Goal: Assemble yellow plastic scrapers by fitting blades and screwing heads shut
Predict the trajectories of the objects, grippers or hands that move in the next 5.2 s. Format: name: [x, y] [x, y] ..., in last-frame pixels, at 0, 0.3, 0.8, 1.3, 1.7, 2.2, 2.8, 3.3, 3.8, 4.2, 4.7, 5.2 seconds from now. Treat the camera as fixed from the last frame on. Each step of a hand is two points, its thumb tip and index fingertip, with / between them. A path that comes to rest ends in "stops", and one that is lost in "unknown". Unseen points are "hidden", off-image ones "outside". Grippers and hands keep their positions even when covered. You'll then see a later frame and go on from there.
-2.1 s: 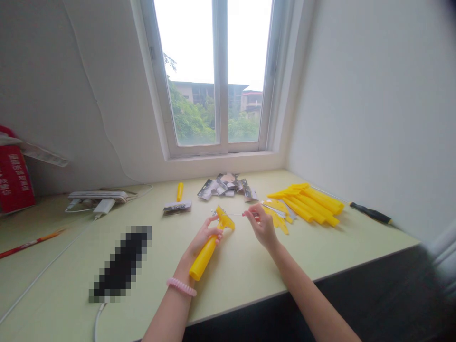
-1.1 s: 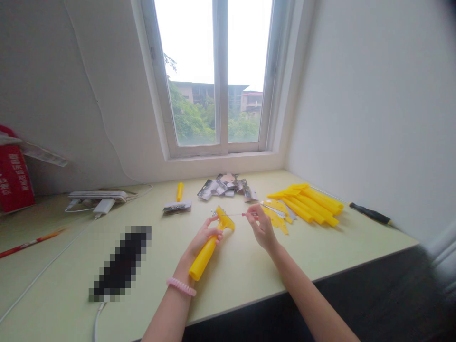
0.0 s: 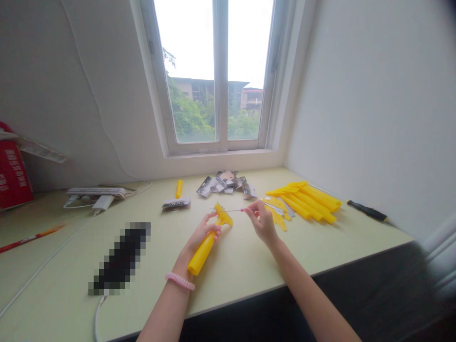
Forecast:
yellow plastic scraper: [208, 242] [209, 243] [209, 242] [209, 241] [210, 240] [207, 235] [205, 233] [207, 230] [197, 215] [198, 212] [209, 212] [239, 231]
small clear-handled screwdriver: [242, 210] [242, 210] [243, 210] [243, 210] [243, 210] [256, 208] [245, 209] stops
black and white cardboard sleeve: [249, 191] [249, 191] [249, 191] [249, 191] [249, 191] [249, 191] [249, 191] [258, 184] [230, 207] [233, 212] [228, 221] [225, 220]
left hand: [222, 228]/[219, 213] [222, 228]/[219, 212] [223, 228]/[219, 212] [222, 228]/[219, 212] [222, 228]/[219, 212] [216, 220]/[210, 206] [211, 216]/[212, 208] [205, 212]/[210, 206] [185, 210]/[188, 202] [181, 212]/[185, 204] [202, 206]/[202, 205] [229, 226]/[230, 213]
right hand: [248, 209]/[249, 211] [247, 208]/[248, 210] [246, 209]/[249, 210] [246, 209]/[249, 212] [246, 209]/[248, 209] [252, 205]/[249, 202] [247, 209]/[246, 205] [259, 193]/[256, 185] [245, 204]/[241, 208] [249, 206]/[241, 210] [245, 211]/[236, 211] [241, 212]/[231, 213]

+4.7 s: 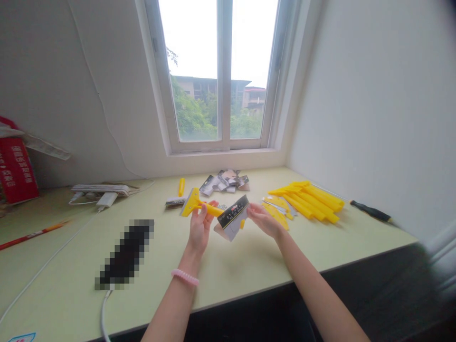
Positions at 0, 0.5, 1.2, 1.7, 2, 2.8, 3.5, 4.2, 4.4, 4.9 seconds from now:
yellow plastic scraper: [212, 210] [242, 229] [246, 233] [248, 234] [239, 221] [228, 196] [188, 187] stops
black and white cardboard sleeve: [232, 219] [229, 218] [229, 222] [226, 226] [218, 217] [210, 212] [184, 199] [183, 196] stops
left hand: [206, 204]/[206, 203] [232, 224]/[233, 211] [224, 216]/[232, 212] [227, 223]/[230, 218] [219, 215]/[212, 201] [205, 214]/[203, 204] [186, 201]/[176, 194] [187, 201]/[180, 195] [188, 201]/[180, 195] [204, 197]/[201, 189]
right hand: [248, 209]/[239, 210] [244, 211]/[234, 211] [240, 213]/[236, 213] [237, 219]/[232, 208] [241, 227]/[230, 212] [259, 211]/[254, 197] [252, 220]/[244, 219] [254, 220]/[246, 220] [269, 212]/[263, 208] [311, 205]/[315, 203]

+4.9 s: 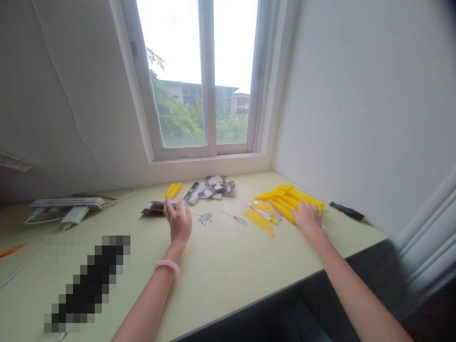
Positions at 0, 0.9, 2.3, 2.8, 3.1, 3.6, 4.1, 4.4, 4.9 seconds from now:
yellow plastic scraper body: [291, 211] [266, 191] [201, 250] [201, 250] [201, 250] [201, 251] [202, 255] stops
metal scraper blade: hidden hidden hidden hidden [255, 205] [257, 206] [235, 202] [219, 205] [223, 203]
left hand: [187, 207]/[184, 198] [209, 214]/[210, 206] [201, 220]/[204, 221] [200, 219]/[203, 221] [200, 220]/[203, 221] [200, 221]/[204, 222] [204, 222]/[205, 224] stops
right hand: [295, 208]/[298, 206] [272, 198]/[270, 196] [265, 210]/[261, 205] [269, 206]/[265, 202] [260, 208]/[261, 208] [264, 206]/[265, 206] [238, 203]/[237, 204] [226, 215]/[225, 207] [226, 216]/[228, 211]

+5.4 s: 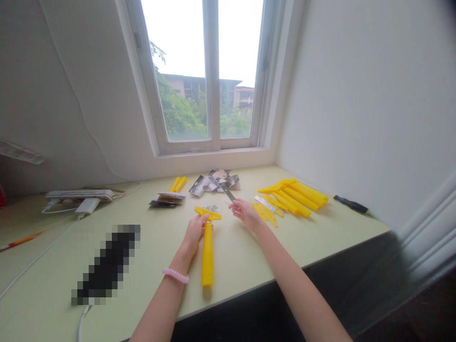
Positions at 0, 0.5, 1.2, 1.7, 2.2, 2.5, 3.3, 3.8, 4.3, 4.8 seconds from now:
yellow plastic scraper body: [208, 244] [208, 245] [204, 252] [206, 249] [208, 251] [209, 251] [206, 253] [205, 254] stops
metal scraper blade: [229, 194] [224, 200] [222, 212] [222, 210] [224, 207] [218, 215] [217, 215] [215, 215] [212, 213] [208, 213]
left hand: [209, 214]/[210, 216] [210, 215]/[211, 216] [214, 214]/[212, 211] [218, 221]/[217, 216] [218, 220]/[216, 211] [217, 219]/[214, 211] [217, 220]/[219, 217] [218, 219]/[218, 217] [216, 215]/[215, 218] [208, 212]/[207, 215]
right hand: [232, 202]/[234, 203] [232, 204]/[233, 203] [227, 206]/[228, 210] [224, 209]/[223, 209] [225, 207]/[223, 207] [222, 214]/[219, 215] [220, 217]/[221, 220] stops

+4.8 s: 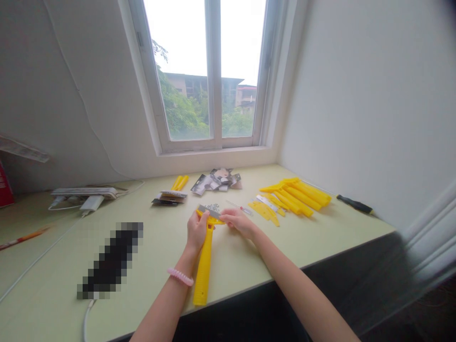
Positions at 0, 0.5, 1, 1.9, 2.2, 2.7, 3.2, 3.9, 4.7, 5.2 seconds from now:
yellow plastic scraper body: [205, 255] [206, 254] [206, 252] [205, 254] [204, 254] [205, 251] [204, 252] [208, 250] [219, 242] [218, 242]
flat yellow plastic clamp plate: [264, 212] [264, 212] [264, 212] [249, 193] [220, 206] [224, 254] [224, 254] [224, 254] [224, 254] [217, 265]
left hand: [209, 211]/[208, 213] [211, 212]/[210, 214] [206, 211]/[206, 214] [207, 211]/[206, 213] [206, 212]/[206, 215] [204, 213]/[204, 214] [204, 209]/[205, 212] [197, 208]/[200, 210] [196, 215]/[198, 213] [195, 215]/[196, 212]
right hand: [220, 218]/[221, 222] [221, 218]/[223, 222] [239, 207]/[235, 205] [250, 195]/[249, 185] [225, 204]/[223, 197] [219, 210]/[217, 211] [212, 215]/[214, 216] [215, 214]/[218, 215] [226, 216]/[225, 218] [223, 285]/[216, 269]

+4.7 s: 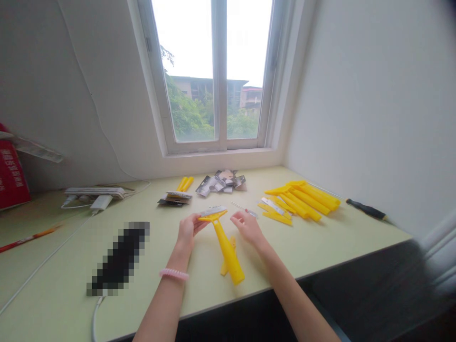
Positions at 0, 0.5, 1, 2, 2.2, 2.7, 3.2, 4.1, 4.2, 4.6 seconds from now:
yellow plastic scraper body: [224, 244] [223, 244] [225, 243] [228, 249] [229, 250] [228, 252] [227, 253] [229, 251] [230, 250] [213, 252]
flat yellow plastic clamp plate: [227, 261] [223, 268] [260, 268] [214, 210] [214, 216] [213, 219] [211, 219] [216, 218] [217, 217] [214, 213]
left hand: [202, 216]/[204, 214] [200, 216]/[201, 214] [200, 216]/[201, 214] [204, 218]/[207, 215] [203, 217]/[208, 215] [205, 217]/[210, 215] [202, 218]/[207, 215] [209, 215]/[212, 214] [210, 212]/[212, 212] [220, 216]/[227, 222]
right hand: [231, 218]/[230, 221] [229, 289]/[221, 272] [256, 279]/[248, 282] [226, 206]/[226, 206] [226, 210]/[224, 208] [221, 215]/[221, 214] [221, 216]/[220, 211] [222, 214]/[222, 216] stops

